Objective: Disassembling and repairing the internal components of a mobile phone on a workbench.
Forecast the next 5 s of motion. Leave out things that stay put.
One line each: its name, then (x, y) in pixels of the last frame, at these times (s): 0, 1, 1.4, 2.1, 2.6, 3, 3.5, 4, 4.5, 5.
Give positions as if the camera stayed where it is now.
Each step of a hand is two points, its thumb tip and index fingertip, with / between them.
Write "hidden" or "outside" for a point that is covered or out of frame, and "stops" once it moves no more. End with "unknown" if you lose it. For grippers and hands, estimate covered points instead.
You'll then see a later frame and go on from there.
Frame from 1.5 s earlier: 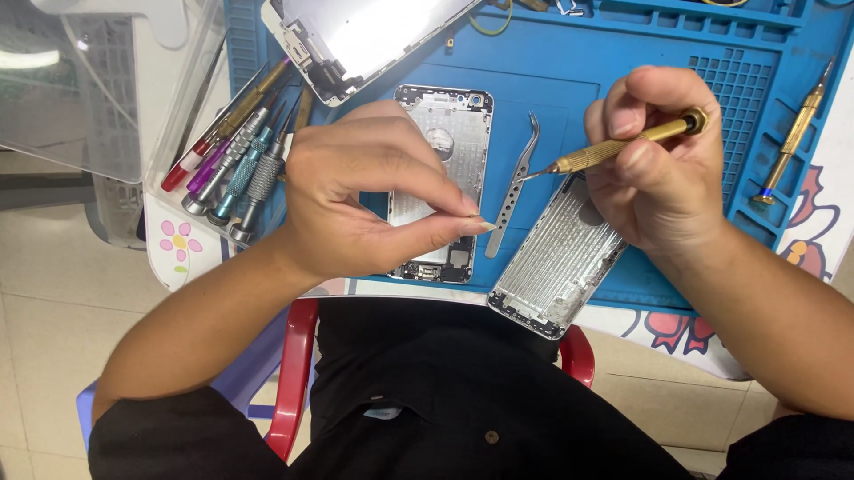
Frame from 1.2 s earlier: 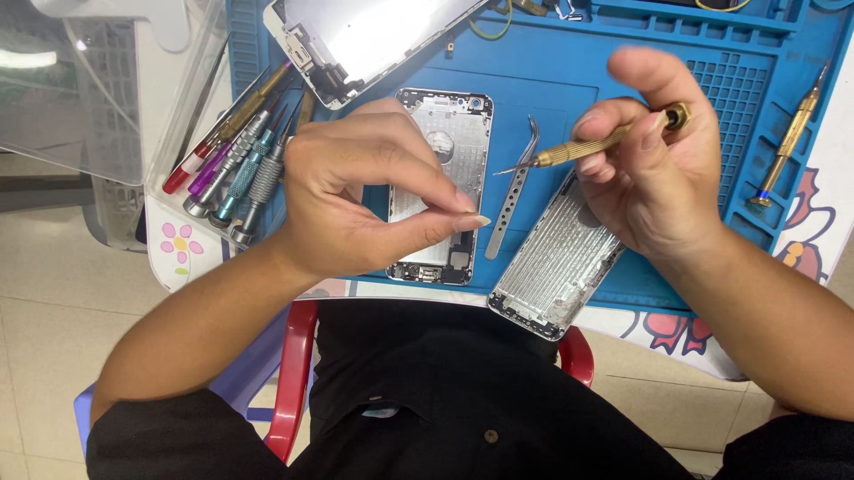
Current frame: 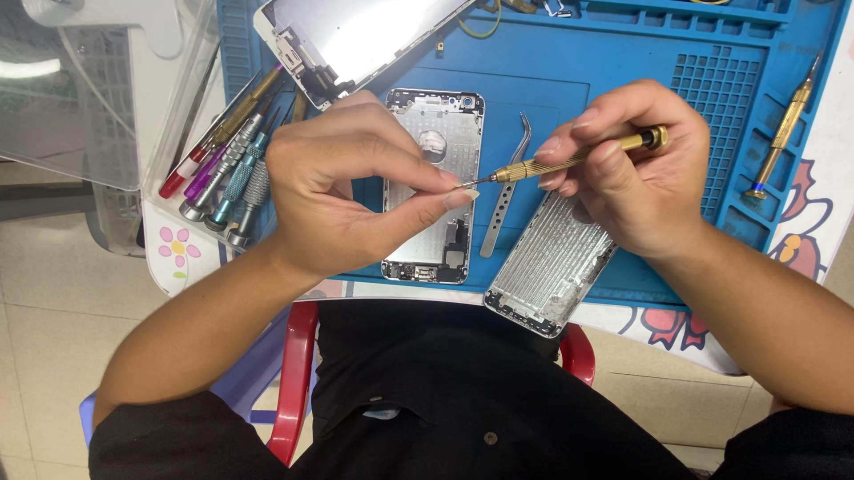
gold precision screwdriver: (567, 160) (589, 112) (582, 100) (577, 110) (570, 106) stops
tiny screw: (462, 185) (490, 121) (482, 106) (481, 122) (478, 120) (474, 115) (467, 115) (468, 115) (475, 117) (466, 115)
left hand: (458, 196)/(441, 185) (447, 187)/(446, 168) (462, 208)/(463, 185) (465, 203)/(457, 192) (465, 204)/(456, 196) (465, 199)/(456, 186) (462, 196)/(454, 183) (464, 193)/(456, 183) (463, 194)/(456, 184) (460, 177)/(461, 166)
right hand: (606, 155)/(586, 136) (631, 97)/(622, 56) (606, 103)/(629, 43) (604, 117)/(617, 51) (597, 117)/(616, 45) (594, 116)/(616, 46) (591, 118)/(614, 51) (592, 118)/(619, 44) (596, 121)/(620, 43) (587, 111)/(615, 41)

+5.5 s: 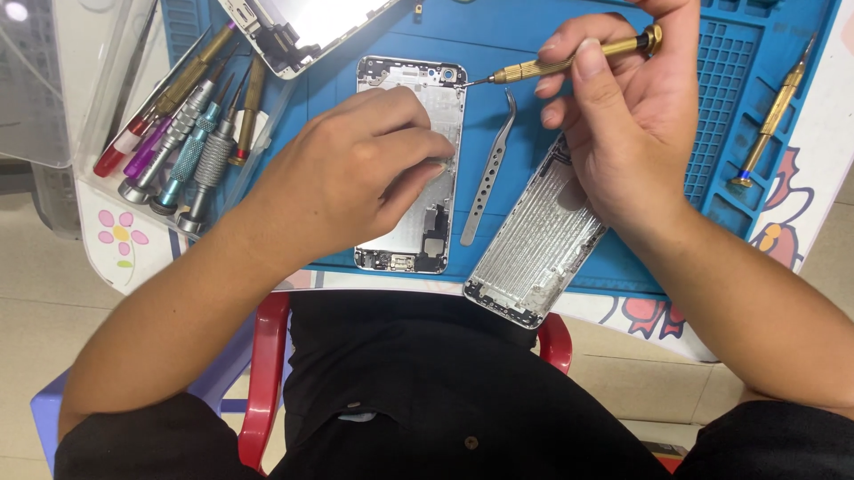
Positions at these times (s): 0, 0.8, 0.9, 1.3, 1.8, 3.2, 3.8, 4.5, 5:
gold precision screwdriver: (563, 63) (562, 60) (561, 60) (558, 62) (558, 62) (562, 89) stops
tiny screw: (458, 87) (455, 84) (455, 84) (453, 86) (453, 87) (457, 125) stops
left hand: (436, 171)/(440, 155) (447, 164)/(439, 155) (448, 166)/(439, 155) (446, 175)/(445, 155) (420, 191)/(435, 166) (415, 212)/(445, 156) (411, 207)/(447, 158) (415, 200)/(439, 165) (409, 202)/(443, 164)
right hand: (588, 48)/outside (589, 45)/outside (588, 45)/outside (580, 47)/outside (579, 47)/(603, 3) (583, 73)/(616, 31) (592, 66)/(627, 29) (590, 71)/(623, 33) (588, 67)/(620, 26)

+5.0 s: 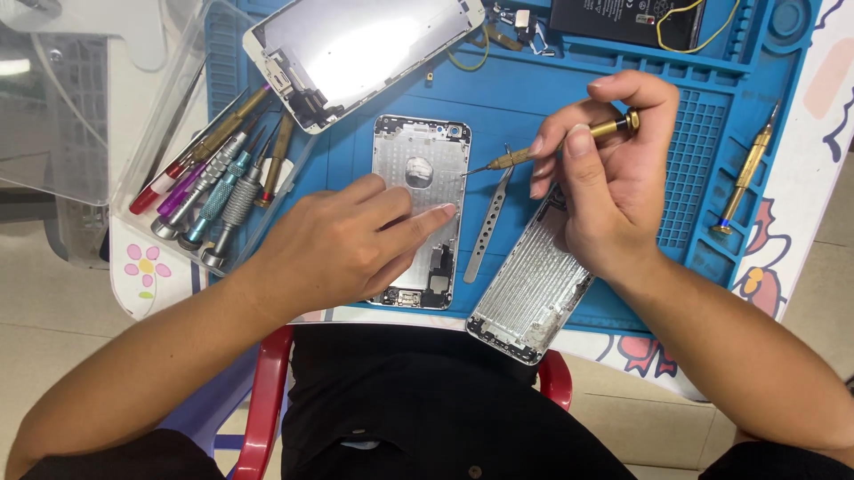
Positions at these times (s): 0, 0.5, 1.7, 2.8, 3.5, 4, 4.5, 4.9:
gold precision screwdriver: (554, 147) (554, 146) (536, 183) (527, 177) (515, 170) stops
tiny screw: (464, 175) (462, 175) (457, 209) (452, 205) (438, 200) (437, 205) (431, 209) (431, 209)
left hand: (417, 239)/(449, 207) (421, 242)/(451, 209) (423, 242)/(444, 217) (424, 238)/(443, 213) (429, 222)/(430, 195) (433, 222)/(427, 198) (441, 228)/(430, 202) (439, 224)/(433, 203)
right hand: (574, 132)/(600, 100) (575, 133)/(601, 104) (547, 171)/(568, 145) (536, 167)/(555, 142) (525, 158)/(543, 126) stops

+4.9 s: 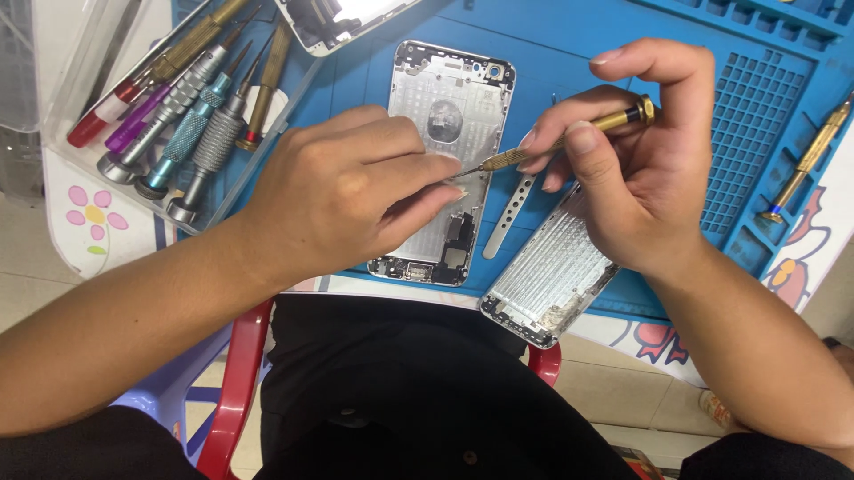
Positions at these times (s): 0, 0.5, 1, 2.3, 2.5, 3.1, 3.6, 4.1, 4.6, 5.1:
gold precision screwdriver: (552, 144) (554, 146) (565, 135) (597, 104) (607, 96) (583, 107) (576, 120) (570, 154) (559, 154) (562, 155)
tiny screw: (446, 179) (455, 177) (462, 161) hidden hidden hidden (457, 177) (455, 188) stops
left hand: (454, 199)/(450, 172) (450, 196)/(444, 178) (449, 172)/(446, 161) (448, 186)/(441, 171) (444, 183)/(436, 173) (443, 181)/(446, 166) (451, 187)/(436, 176) (454, 200)/(438, 189) stops
right hand: (575, 124)/(613, 77) (573, 131)/(605, 76) (597, 122)/(620, 63) (614, 96)/(655, 33) (621, 89)/(681, 28) (590, 99)/(645, 39) (579, 113)/(630, 49) (570, 152)/(611, 110) (555, 155)/(596, 110) (557, 157)/(599, 113)

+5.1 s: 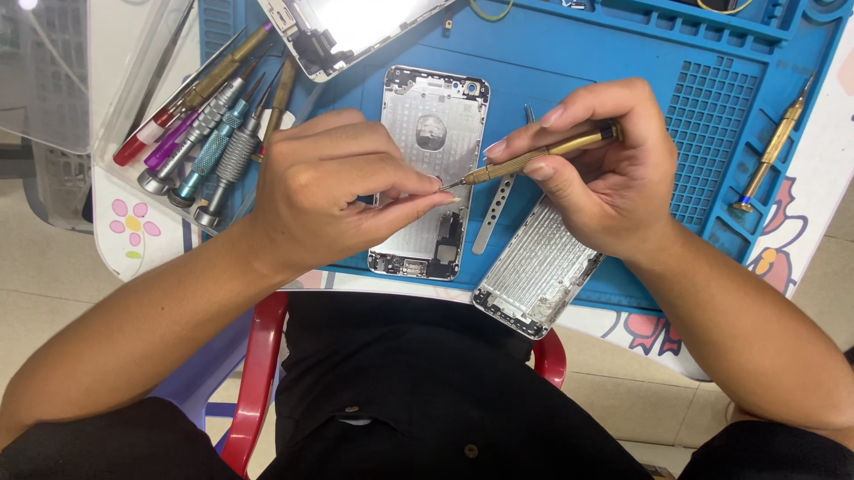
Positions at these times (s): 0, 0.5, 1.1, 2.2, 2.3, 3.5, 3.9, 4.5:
gold precision screwdriver: (534, 157) (537, 158) (538, 160) (542, 151) (542, 149) (552, 167) stops
left hand: (447, 200)/(426, 190) (449, 200)/(429, 190) (451, 198)/(430, 189) (441, 184)/(430, 181) (439, 182)/(430, 179) (436, 192)/(421, 178) (433, 194)/(417, 181) (437, 199)/(419, 185)
right hand: (530, 160)/(561, 119) (530, 157)/(563, 123) (531, 160)/(566, 123) (535, 151)/(573, 112) (535, 150)/(573, 109) (571, 178)/(617, 139) (577, 181)/(616, 144) (571, 175)/(606, 147)

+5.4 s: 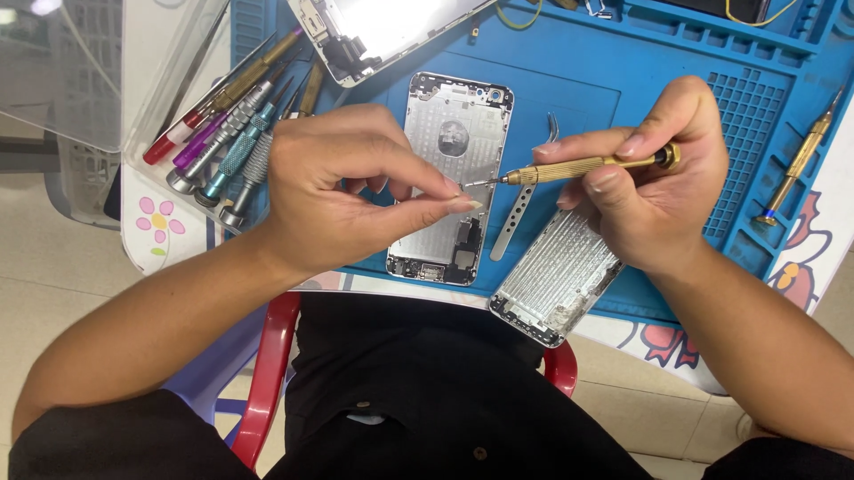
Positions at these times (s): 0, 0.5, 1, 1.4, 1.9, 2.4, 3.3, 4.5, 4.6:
gold precision screwdriver: (574, 168) (572, 177) (568, 178) (569, 173) (568, 170) (590, 129) (586, 131) stops
tiny screw: (462, 188) (465, 193) (462, 192) (460, 185) (461, 185) (482, 161) stops
left hand: (460, 205)/(444, 193) (464, 203)/(446, 190) (462, 202)/(443, 192) (460, 192)/(442, 186) (450, 199)/(442, 162) (455, 194)/(447, 184) (457, 203)/(453, 195) (445, 213)/(478, 202) (446, 219)/(476, 212)
right hand: (603, 163)/(640, 140) (596, 172)/(634, 148) (594, 170)/(633, 149) (591, 172)/(630, 148) (593, 164)/(633, 139) (611, 117)/(646, 100) (609, 119)/(643, 104) (603, 122)/(629, 103) (602, 122)/(629, 100)

